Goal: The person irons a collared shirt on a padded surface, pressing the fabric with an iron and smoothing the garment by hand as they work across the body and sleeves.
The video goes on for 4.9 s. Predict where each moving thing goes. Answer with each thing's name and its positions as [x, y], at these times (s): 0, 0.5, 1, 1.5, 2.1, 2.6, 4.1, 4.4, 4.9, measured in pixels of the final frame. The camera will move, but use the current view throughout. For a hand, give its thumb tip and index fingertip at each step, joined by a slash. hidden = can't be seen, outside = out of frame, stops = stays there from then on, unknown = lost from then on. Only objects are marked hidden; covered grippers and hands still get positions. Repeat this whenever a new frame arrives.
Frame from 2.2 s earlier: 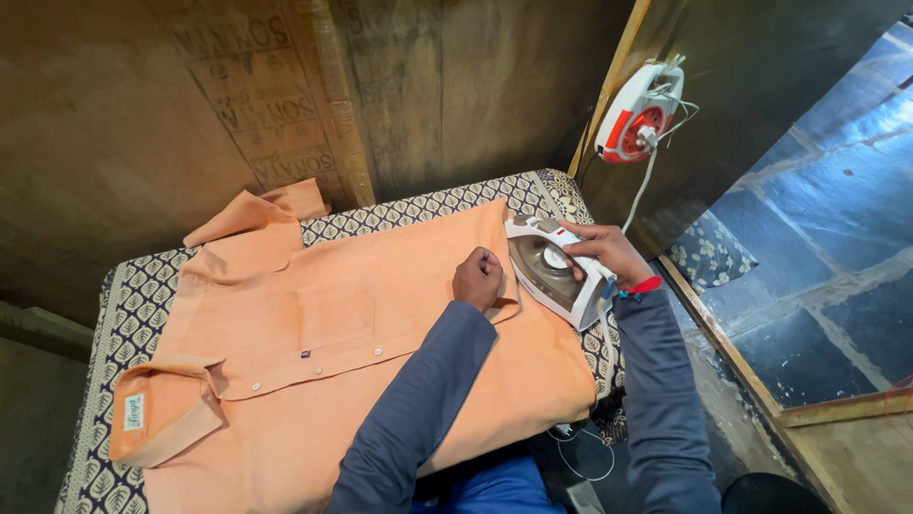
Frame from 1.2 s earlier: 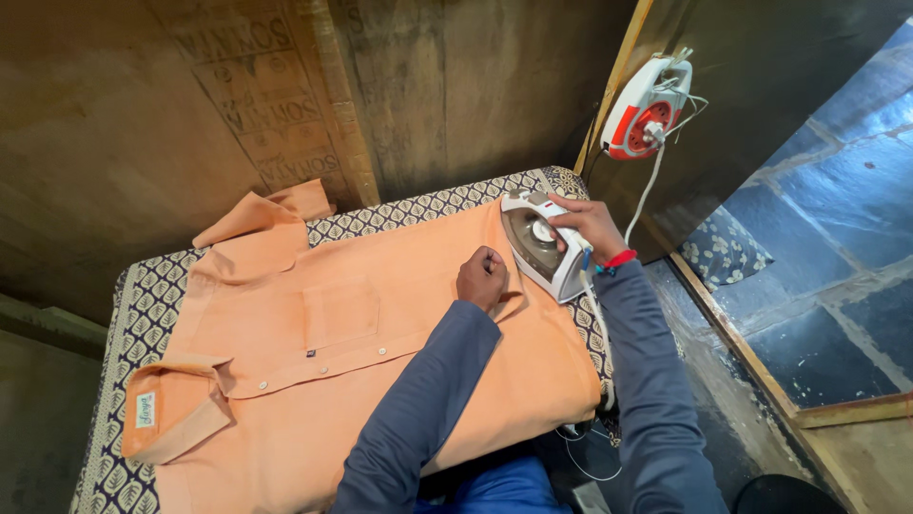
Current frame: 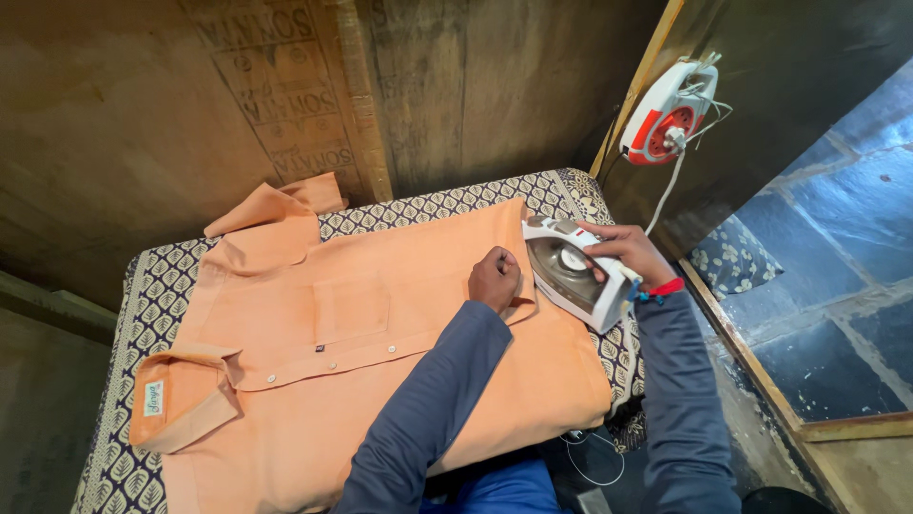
white and brown steam iron: [573, 271] [572, 265] [564, 256] [574, 267] [621, 309] [589, 338] [564, 341] [555, 324] [560, 332]
left hand: [515, 265]/[511, 265] [514, 264]/[511, 264] [514, 264]/[510, 263] [518, 272]/[518, 267] [540, 296]/[533, 268] [525, 287]/[532, 264] [486, 271]/[492, 248] [485, 269]/[486, 245] [477, 267]/[478, 242]
right hand: [589, 251]/[576, 225] [584, 244]/[572, 219] [574, 235]/[566, 210] [589, 248]/[586, 222] [639, 308]/[656, 273] [607, 326]/[605, 291] [583, 327]/[570, 293] [567, 311]/[557, 278] [576, 317]/[561, 284]

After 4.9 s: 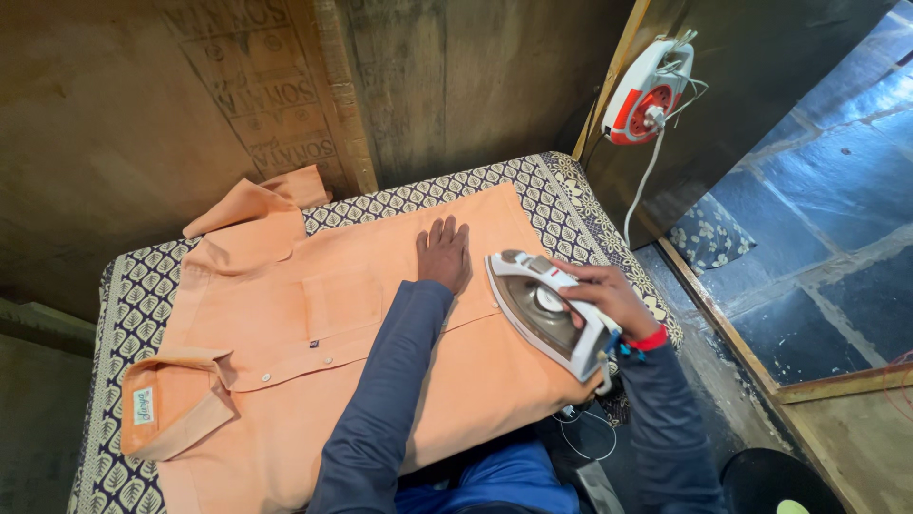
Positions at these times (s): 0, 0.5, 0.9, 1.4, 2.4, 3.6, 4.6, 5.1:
white and brown steam iron: [549, 310] [523, 268] [517, 251] [528, 250] [517, 248] [537, 247] [572, 287] [556, 295]
left hand: [465, 251]/[464, 226] [462, 246]/[453, 222] [465, 248]/[453, 222] [465, 247]/[452, 220] [464, 244]/[451, 219] [497, 266]/[470, 224] [485, 256]/[469, 224] [469, 251]/[458, 224]
right hand: [565, 294]/[549, 263] [535, 247]/[525, 219] [528, 231]/[519, 206] [539, 231]/[528, 206] [528, 225]/[518, 201] [545, 224]/[542, 199] [587, 270]/[576, 240] [572, 275]/[549, 249]

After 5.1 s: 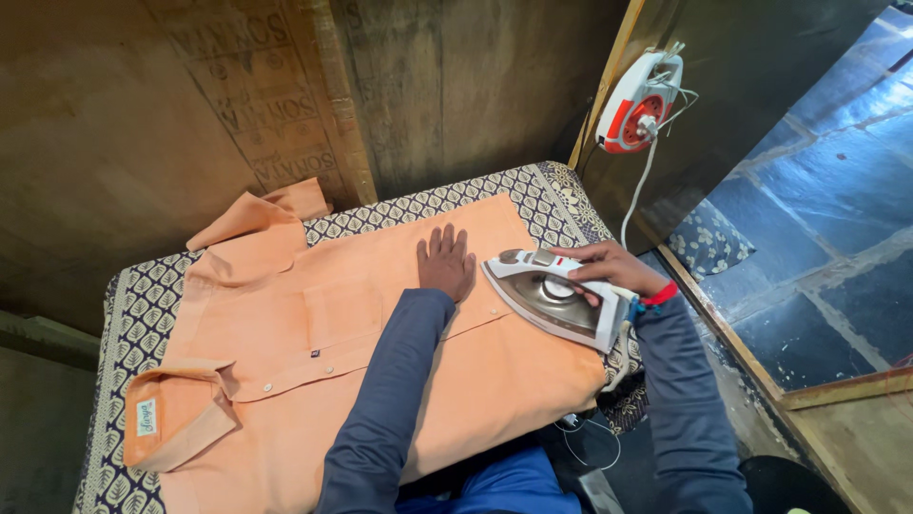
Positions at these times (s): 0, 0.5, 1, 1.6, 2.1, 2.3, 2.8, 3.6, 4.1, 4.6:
white and brown steam iron: [558, 296] [551, 301] [518, 263] [525, 243] [510, 247] [506, 249] [504, 253] [490, 268] [487, 267] [480, 278]
left hand: [472, 257]/[461, 231] [455, 250]/[450, 230] [443, 247]/[438, 227] [434, 244]/[429, 226] [428, 241]/[432, 228] stops
right hand: [573, 275]/[550, 252] [564, 283]/[541, 258] [527, 243]/[518, 222] [544, 234]/[530, 218] [534, 227]/[515, 215] [528, 228]/[508, 219] [530, 225]/[508, 218] [508, 236]/[492, 233] [503, 232]/[488, 231] [487, 237]/[481, 242]

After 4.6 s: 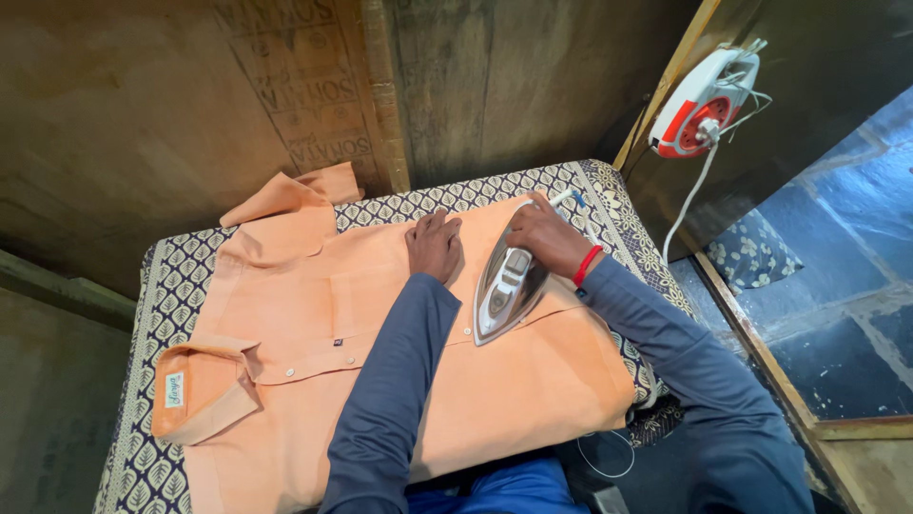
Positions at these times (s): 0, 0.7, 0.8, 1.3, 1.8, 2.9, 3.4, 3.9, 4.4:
white and brown steam iron: [511, 286] [516, 278] [519, 272] [503, 280] [507, 280] [499, 275] [503, 272] [501, 266] [502, 256]
left hand: [454, 239]/[458, 223] [455, 238]/[459, 221] [456, 239]/[460, 222] [441, 237]/[453, 220] [425, 229]/[437, 212] [407, 223]/[413, 206] [405, 223]/[411, 208] [419, 223]/[424, 219] [447, 233]/[435, 211]
right hand: [522, 244]/[516, 248] [533, 240]/[523, 245] [542, 233]/[527, 236] [527, 246]/[514, 244] [529, 259]/[525, 248] [509, 264]/[486, 234] [510, 262]/[489, 227] [508, 248]/[495, 214] [507, 236]/[501, 204]

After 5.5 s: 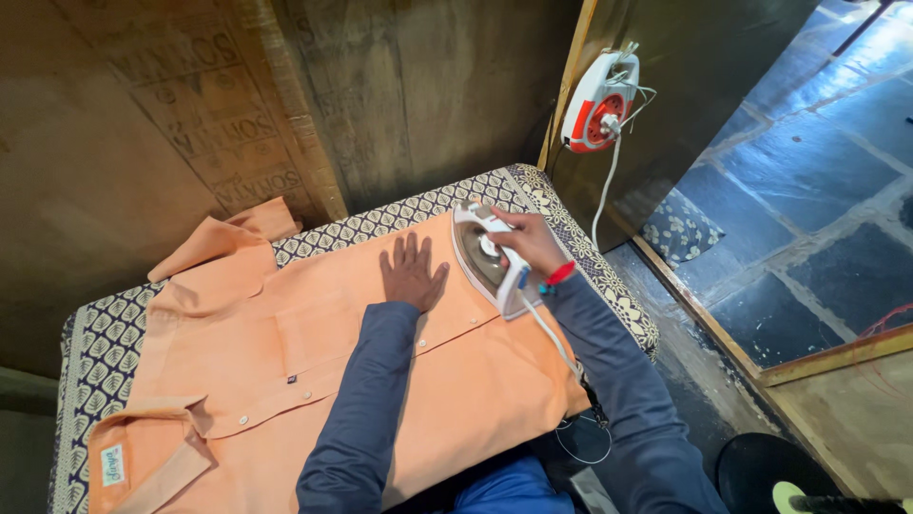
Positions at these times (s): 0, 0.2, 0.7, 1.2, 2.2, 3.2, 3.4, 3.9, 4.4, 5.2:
white and brown steam iron: [491, 257] [506, 268] [523, 269] [523, 259] [547, 292] [510, 286] [508, 286] [492, 275] [464, 256] [413, 299]
left hand: [446, 266]/[427, 238] [449, 269]/[429, 239] [457, 271]/[434, 239] [453, 270]/[430, 239] [447, 274]/[426, 243] [370, 343]/[355, 311] [367, 342]/[354, 311] [365, 340]/[349, 310] [358, 339]/[335, 307] [366, 366]/[326, 307]
right hand: [491, 237]/[488, 210] [507, 250]/[503, 221] [526, 250]/[521, 221] [526, 238]/[522, 210] [559, 276]/[533, 250] [518, 271]/[496, 244] [516, 271]/[496, 245] [497, 265]/[480, 238] [465, 242]/[464, 227] [428, 266]/[408, 271]

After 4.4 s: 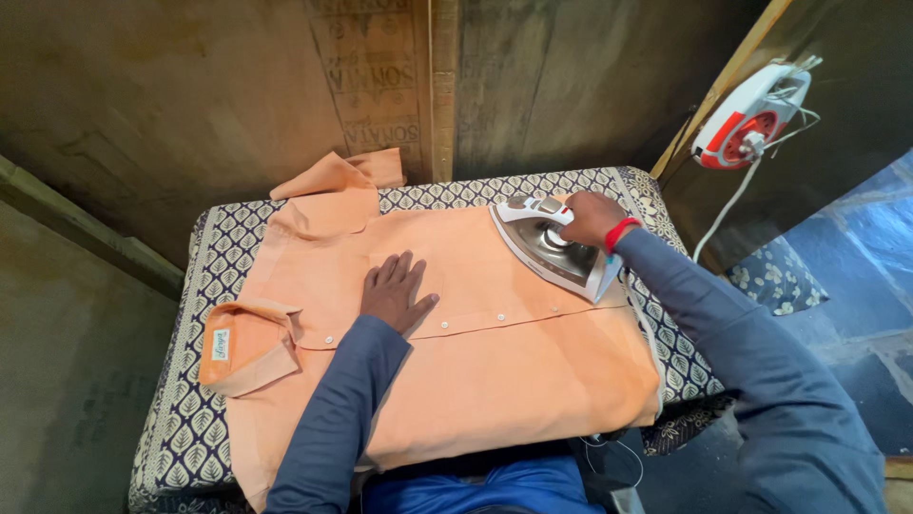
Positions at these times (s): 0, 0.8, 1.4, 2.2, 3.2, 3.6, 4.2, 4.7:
white and brown steam iron: [556, 247] [499, 274] [500, 279] [492, 284] [485, 283] [489, 277] [435, 287] [434, 287]
left hand: [435, 297]/[420, 261] [437, 324]/[412, 258] [436, 328]/[410, 257] [435, 327]/[409, 256] [400, 290]/[400, 267] [383, 290]/[393, 265] [366, 267]/[372, 257] [359, 279]/[361, 260]
right hand: [563, 233]/[565, 218] [523, 247]/[503, 246] [513, 248]/[501, 247] [505, 248]/[495, 249] [502, 261]/[497, 254] [505, 262]/[502, 251] [455, 265]/[448, 258] [457, 264]/[449, 256]

